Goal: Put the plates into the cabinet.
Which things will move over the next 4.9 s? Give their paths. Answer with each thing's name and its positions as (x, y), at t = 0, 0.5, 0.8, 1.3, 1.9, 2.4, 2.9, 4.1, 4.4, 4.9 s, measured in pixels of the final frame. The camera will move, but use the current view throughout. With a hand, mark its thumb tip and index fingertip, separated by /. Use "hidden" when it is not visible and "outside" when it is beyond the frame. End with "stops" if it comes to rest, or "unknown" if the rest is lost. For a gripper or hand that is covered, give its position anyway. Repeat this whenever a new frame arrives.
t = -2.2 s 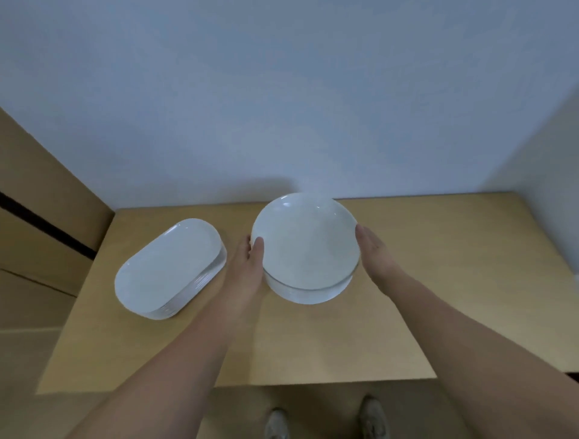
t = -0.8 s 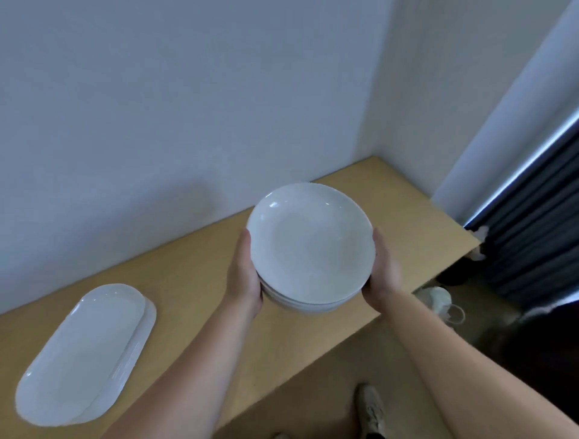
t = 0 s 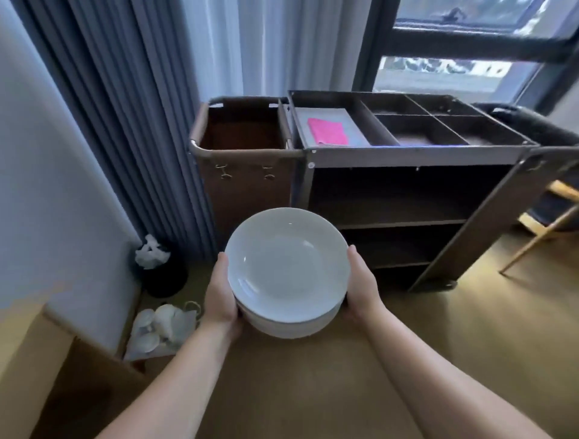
stack of round white plates: (288, 271) (394, 228) (409, 218) (423, 203) (429, 197) (422, 186) (417, 185) stops
left hand: (227, 250)/(263, 245) (354, 203)/(380, 210) (375, 196)/(393, 203) (394, 186)/(405, 192) (422, 199)/(404, 183) (419, 194)/(396, 180) (405, 206)/(394, 196) outside unknown
right hand: (348, 248)/(319, 248) (440, 228)/(416, 227) (446, 217)/(428, 217) (451, 194)/(438, 195) (442, 201)/(451, 189) (418, 201)/(444, 183) (420, 206)/(429, 197) outside unknown

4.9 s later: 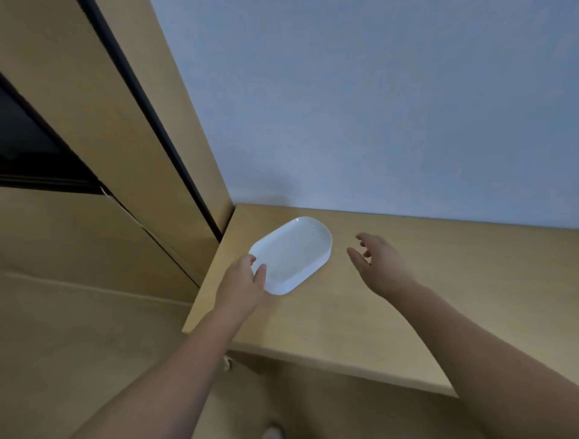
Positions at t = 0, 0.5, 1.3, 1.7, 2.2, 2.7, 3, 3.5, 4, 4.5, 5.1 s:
stack of oval white plates: (291, 254) (291, 256) (320, 246) (496, 400) hidden hidden hidden hidden hidden hidden hidden
left hand: (263, 264)/(254, 257) (259, 259)/(257, 263) (282, 233)/(283, 240) (442, 314)/(445, 331) unknown
right hand: (352, 248)/(358, 235) (321, 236)/(327, 240) (369, 236)/(368, 234) outside unknown

